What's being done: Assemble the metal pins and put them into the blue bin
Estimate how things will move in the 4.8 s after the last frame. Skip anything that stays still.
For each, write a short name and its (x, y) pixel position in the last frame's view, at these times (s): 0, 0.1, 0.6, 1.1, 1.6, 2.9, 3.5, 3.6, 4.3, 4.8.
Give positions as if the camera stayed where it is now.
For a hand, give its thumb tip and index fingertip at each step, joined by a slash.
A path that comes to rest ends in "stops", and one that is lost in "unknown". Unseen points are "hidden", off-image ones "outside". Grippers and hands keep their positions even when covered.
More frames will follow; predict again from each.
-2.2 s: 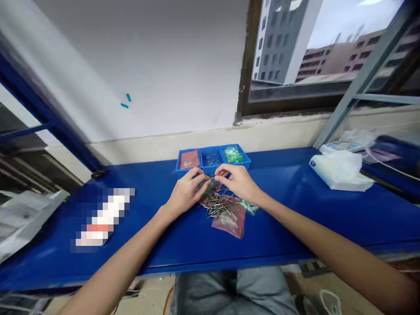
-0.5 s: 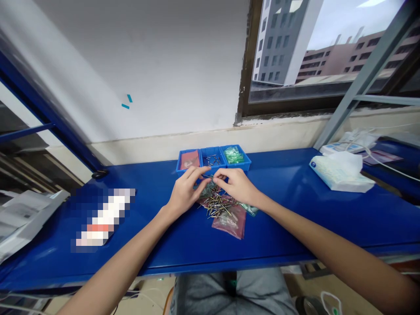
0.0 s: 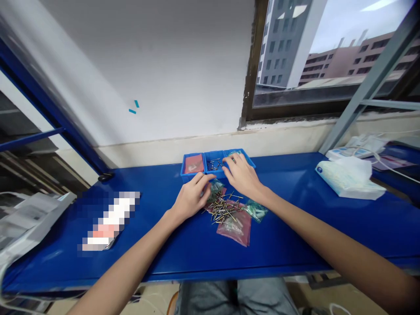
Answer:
left hand: (209, 185)/(216, 178) (210, 187)/(217, 183) (211, 189)/(218, 184) (215, 191)/(216, 191) (215, 187)/(215, 189) (211, 184)/(216, 178) (213, 181)/(210, 181) (214, 184)/(211, 185) (211, 182)/(211, 183) (212, 185)/(215, 185)
right hand: (225, 166)/(224, 163) (226, 177)/(225, 178) (232, 194)/(226, 191) (230, 190)/(227, 193) (217, 184)/(217, 185) (219, 183)/(217, 187) (217, 182)/(217, 190) (218, 182)/(219, 190) (218, 184)/(219, 189) (214, 186)/(218, 195)

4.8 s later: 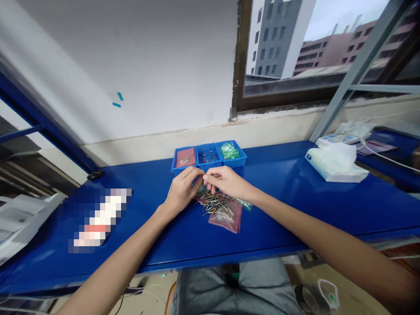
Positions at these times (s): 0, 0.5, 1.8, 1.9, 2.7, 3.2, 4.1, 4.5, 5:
small metal pin: (204, 175) (207, 176) (208, 162) (208, 154) hidden hidden hidden hidden hidden
small green plastic bag of parts: (245, 204) (245, 204) (245, 204) (245, 204) (245, 204) (244, 200) (221, 176) (208, 181) (202, 176)
left hand: (203, 177)/(206, 177) (205, 177)/(204, 177) (202, 173)/(203, 164) (198, 173)/(200, 164) (201, 178)/(206, 176) (202, 178)/(207, 176) (204, 179)/(209, 169) (202, 180)/(210, 173) (201, 175)/(199, 179)
right hand: (205, 177)/(209, 186) (210, 177)/(208, 179) (212, 163)/(209, 166) (213, 155)/(211, 157) (242, 201)/(238, 187) (244, 199)/(242, 189) (226, 169)/(231, 165) (214, 172)/(223, 168) (210, 176)/(209, 174)

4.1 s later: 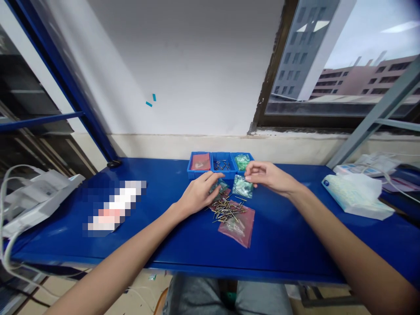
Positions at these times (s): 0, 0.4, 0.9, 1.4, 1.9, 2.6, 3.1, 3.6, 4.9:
small green plastic bag of parts: (243, 186) (228, 189) (223, 184) (225, 179) (225, 181) (227, 177) (226, 180) (226, 179) (246, 162)
left hand: (219, 187)/(226, 177) (218, 187)/(226, 181) (218, 182)/(214, 185) (220, 188)/(224, 174) (221, 189)/(226, 175) (220, 184)/(224, 172) (220, 185)/(223, 177) (224, 189)/(223, 175) (240, 167)/(246, 162)
right hand: (244, 181)/(249, 177) (230, 181)/(240, 179) (226, 184)/(225, 182) (228, 182)/(229, 172) (229, 182)/(227, 174) (231, 179)/(234, 176) (229, 179)/(233, 178) (229, 180)/(231, 180) (251, 165)/(246, 162)

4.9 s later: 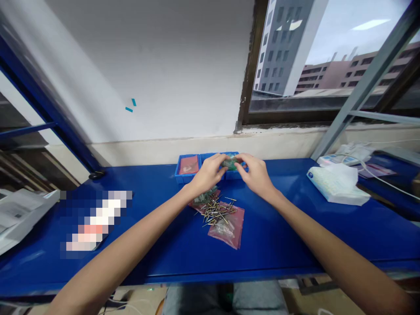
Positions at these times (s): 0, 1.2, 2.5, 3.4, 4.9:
left hand: (226, 167)/(232, 162) (227, 166)/(233, 164) (216, 193)/(217, 189) (211, 185)/(217, 182) (212, 187)/(214, 186)
right hand: (237, 165)/(231, 162) (239, 165)/(237, 166) (222, 187)/(218, 189) (216, 187)/(216, 191) (215, 185)/(217, 189)

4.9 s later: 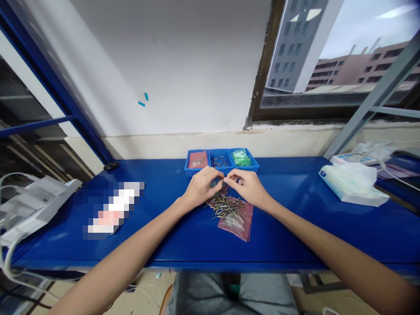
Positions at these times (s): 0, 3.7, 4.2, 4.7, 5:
right hand: (225, 179)/(227, 183) (234, 182)/(232, 188) (233, 183)/(233, 189) (233, 186)/(231, 187) (234, 187)/(232, 188)

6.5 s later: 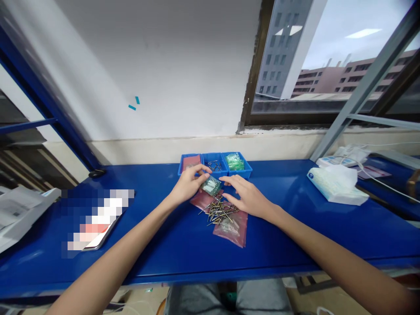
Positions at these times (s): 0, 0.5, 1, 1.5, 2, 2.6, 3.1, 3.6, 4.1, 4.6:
small green plastic bag of parts: (211, 186) (222, 183) (225, 182) (226, 181) (243, 158) (240, 162) (237, 161) stops
left hand: (210, 175)/(212, 174) (217, 174)/(218, 176) (219, 189)/(227, 177) (220, 185)/(224, 178) (238, 159)/(240, 151) (241, 169)/(241, 161) (240, 166)/(240, 158) (206, 178)/(210, 177) (209, 183)/(212, 183) (210, 186)/(213, 186)
right hand: (225, 194)/(218, 181) (229, 186)/(223, 185) (226, 188)/(221, 175) (229, 184)/(223, 182) (246, 162)/(248, 158) (249, 162)/(246, 159) (246, 160)/(244, 163) (226, 186)/(223, 188) (222, 196)/(218, 198) (224, 195)/(217, 196)

